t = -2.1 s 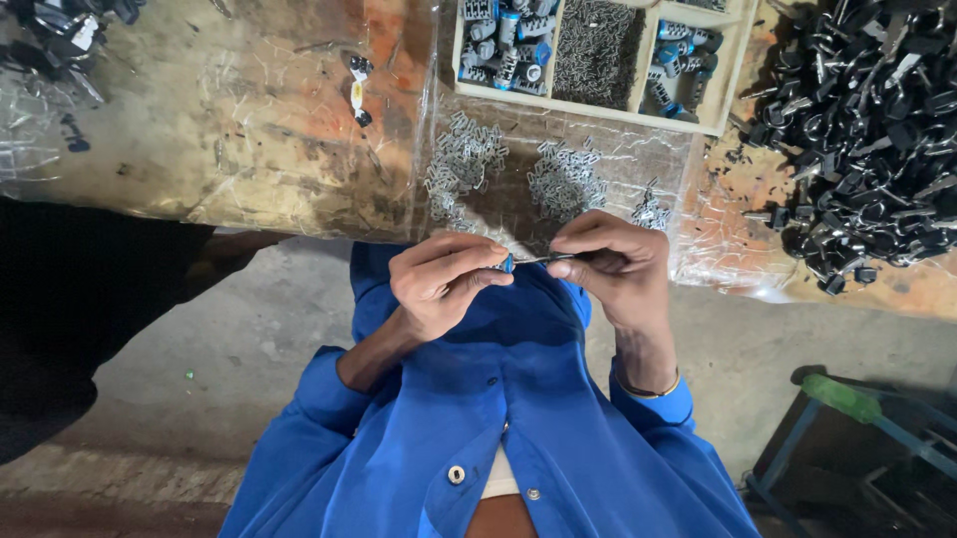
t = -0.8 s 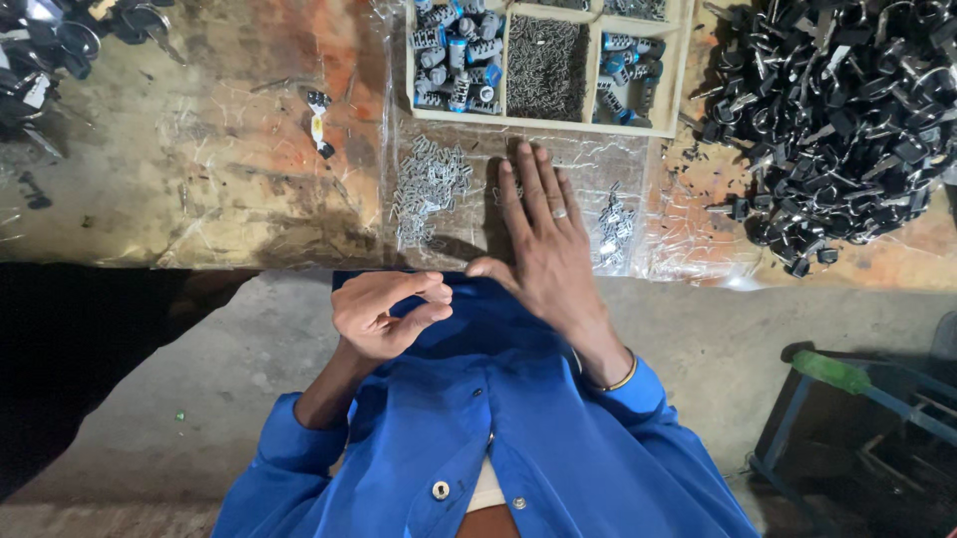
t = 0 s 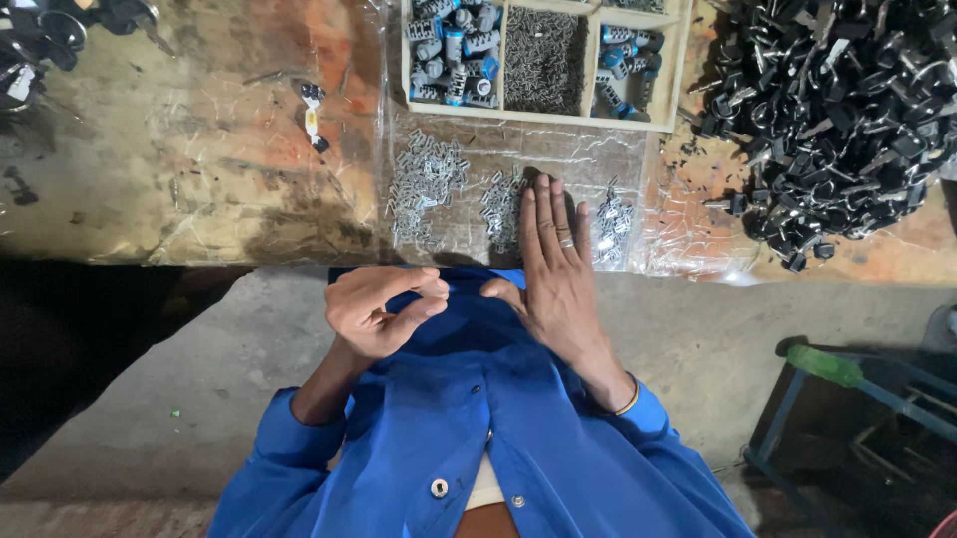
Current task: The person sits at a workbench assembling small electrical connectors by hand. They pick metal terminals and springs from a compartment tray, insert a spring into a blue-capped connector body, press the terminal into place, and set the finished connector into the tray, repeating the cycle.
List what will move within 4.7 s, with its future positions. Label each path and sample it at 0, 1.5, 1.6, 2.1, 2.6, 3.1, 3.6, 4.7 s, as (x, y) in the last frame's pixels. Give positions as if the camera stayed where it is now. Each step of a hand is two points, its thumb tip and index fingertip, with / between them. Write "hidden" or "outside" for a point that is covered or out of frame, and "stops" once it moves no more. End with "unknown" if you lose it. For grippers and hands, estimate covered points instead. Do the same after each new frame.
blue-capped lock cylinder: hidden hidden hidden (598, 46) (547, 63) (528, 35) (529, 34) (534, 49)
bunch of black-headed keys on a ring: hidden (765, 180) (734, 173) (609, 178) (589, 166) (587, 154) stops
left hand: (441, 297)/(427, 270) (611, 60)/(614, 61) (613, 60)/(616, 61) (585, 51)/(615, 32) (550, 83)/(551, 48) (528, 52)/(525, 11) (525, 56)/(525, 13) (530, 69)/(524, 37)
right hand: (478, 287)/(535, 189) (779, 158)/(785, 145) (727, 172)/(743, 150) (590, 177)/(606, 154) (585, 173)/(595, 145) (560, 83)/(569, 57) (569, 28)/(578, 10) (549, 51)/(539, 28)

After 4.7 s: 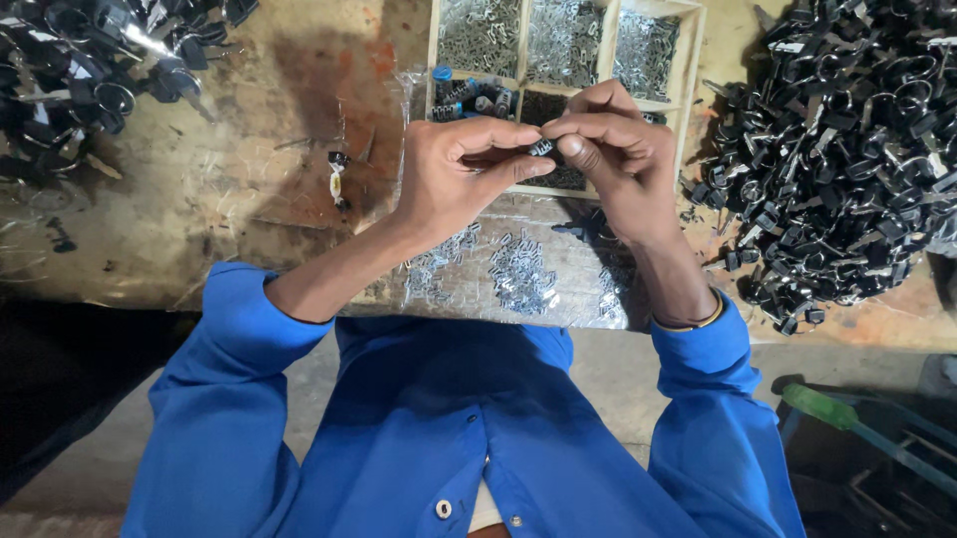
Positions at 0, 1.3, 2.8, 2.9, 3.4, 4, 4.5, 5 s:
right hand: (556, 147)/(548, 129) (564, 147)/(562, 137) (585, 139)/(627, 92) (579, 146)/(616, 101) (567, 150)/(607, 101) (561, 160)/(598, 114) (559, 158)/(559, 146) (567, 153)/(565, 145)

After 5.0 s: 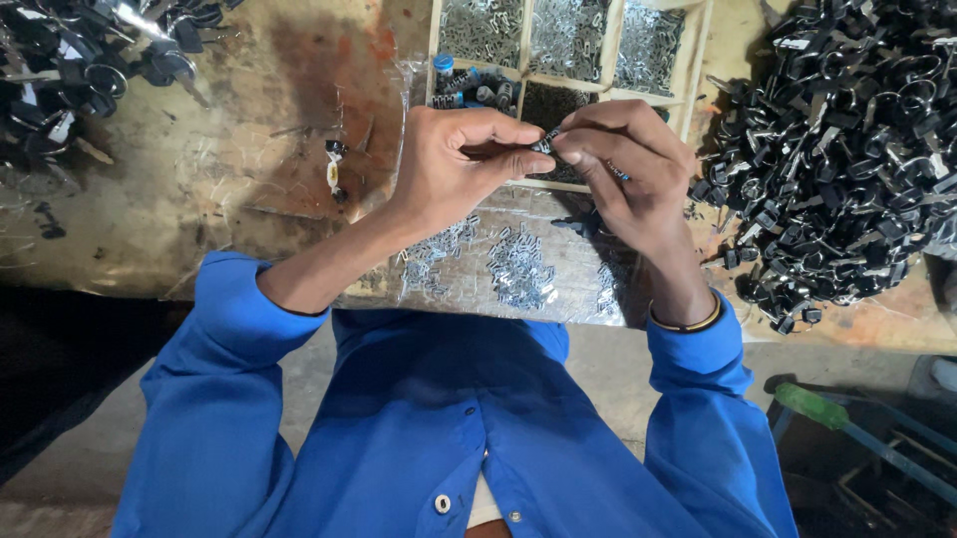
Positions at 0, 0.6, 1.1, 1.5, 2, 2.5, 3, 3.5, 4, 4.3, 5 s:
right hand: (566, 146)/(563, 137) (564, 165)/(548, 149) (585, 126)/(588, 120) (568, 142)/(571, 131) (563, 149)/(561, 135) (563, 151)/(560, 138) (572, 139)/(570, 131) (562, 143)/(568, 134) (586, 135)/(587, 127) (580, 144)/(572, 134) (571, 143)/(565, 130)

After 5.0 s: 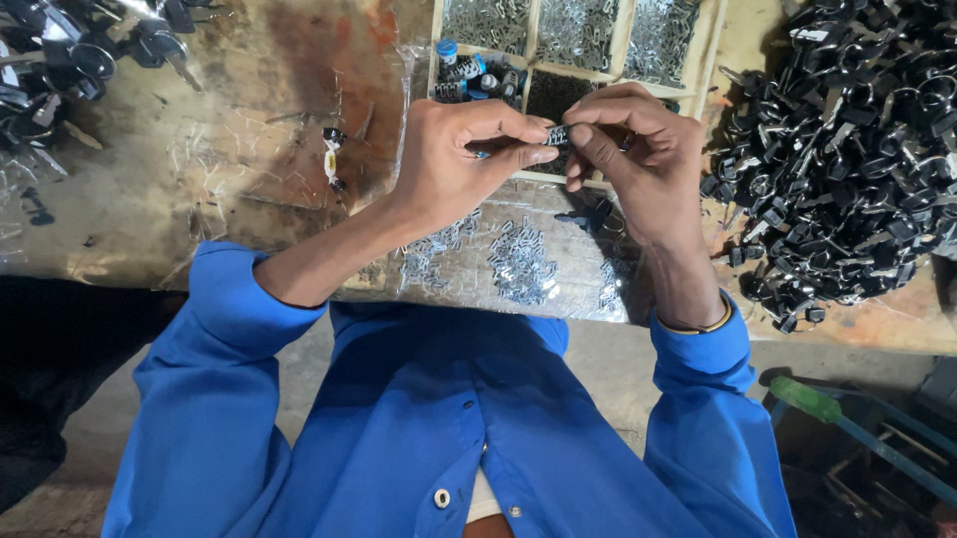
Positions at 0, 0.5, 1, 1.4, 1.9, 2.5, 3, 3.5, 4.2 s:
blue-capped lock cylinder: (556, 136) (555, 140) (559, 142) (563, 142) (553, 145) (562, 144) (558, 134) (468, 279) (493, 320)
left hand: (543, 149)/(540, 133) (545, 153)/(542, 137) (544, 156)/(543, 139) (545, 154)/(545, 138) (549, 157)/(542, 141) (549, 156)/(541, 140) (544, 148)/(534, 127) (458, 291)/(449, 262) (484, 333)/(482, 311)
right hand: (577, 133)/(572, 119) (581, 135)/(569, 116) (579, 137)/(580, 129) (680, 83)/(687, 89) (574, 162)/(574, 137) (615, 125)/(609, 111) (608, 253)/(609, 226) (576, 307)/(609, 281) (558, 334)/(560, 334)

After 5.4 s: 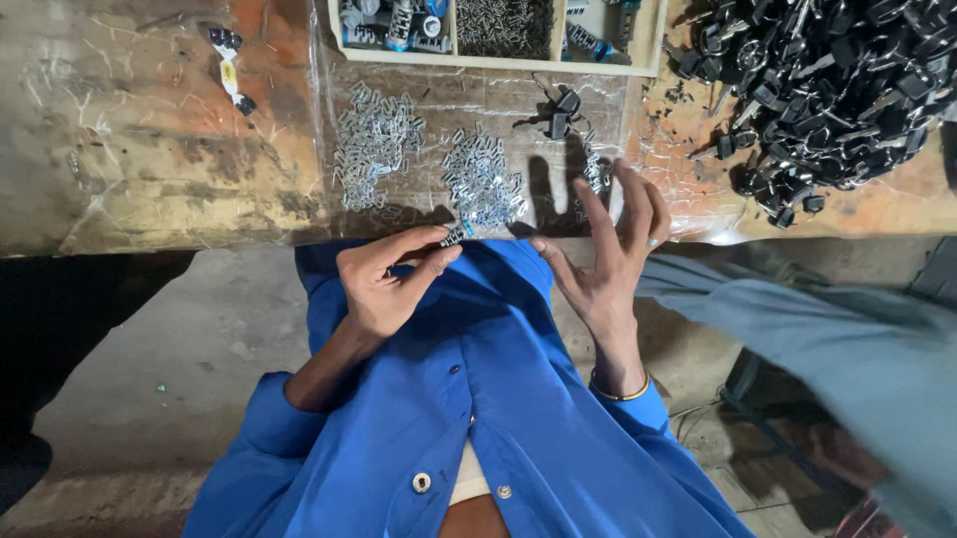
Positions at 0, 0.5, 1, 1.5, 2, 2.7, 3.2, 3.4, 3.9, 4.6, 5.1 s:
blue-capped lock cylinder: (455, 235) (451, 228) (454, 225) (461, 228) (377, 235) (412, 230) (371, 235) (380, 234) (382, 230) (356, 234) (408, 235)
left hand: (449, 251)/(438, 226) (444, 247)/(433, 224) (449, 245)/(439, 226) (449, 249)/(444, 235) (374, 252)/(359, 240) (402, 253)/(394, 238) (368, 256)/(354, 240) (379, 253)/(363, 236) (382, 250)/(368, 233) (355, 254)/(338, 240) (406, 256)/(392, 236)
right hand: (535, 242)/(577, 195) (530, 239)/(527, 229) (493, 227)/(489, 223) (472, 245)/(486, 234) (423, 242)/(414, 226) (421, 251)/(426, 220) (417, 238)/(406, 225) (416, 242)/(402, 224) (408, 245)/(406, 239) (391, 239)/(386, 203) (437, 244)/(436, 234)

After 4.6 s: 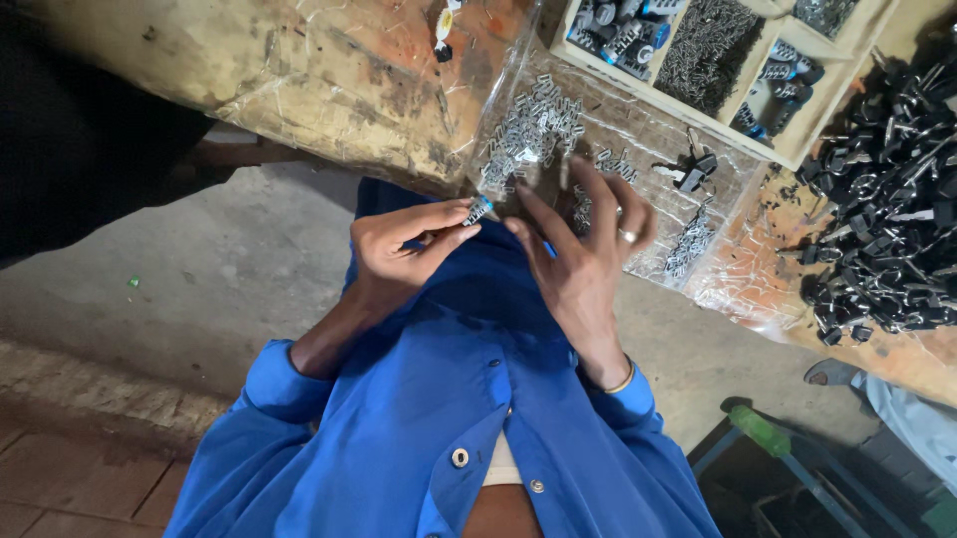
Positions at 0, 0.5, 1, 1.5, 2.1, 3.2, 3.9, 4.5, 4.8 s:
blue-capped lock cylinder: (477, 211) (519, 229) (529, 235) (526, 232) (528, 233) (537, 242) (537, 234) (545, 231) (556, 250)
left hand: (468, 228)/(461, 210) (508, 247)/(505, 224) (518, 255)/(516, 231) (515, 251)/(513, 229) (513, 251)/(514, 232) (526, 256)/(523, 234) (525, 249)/(521, 229) (528, 246)/(530, 227) (535, 263)/(541, 251)
right hand: (508, 227)/(524, 194) (547, 247)/(554, 238) (548, 248)/(557, 246) (549, 249)/(556, 240) (537, 250)/(566, 233) (633, 288)/(676, 275) (610, 268)/(627, 266) (549, 248)/(592, 236) (540, 266)/(560, 239)

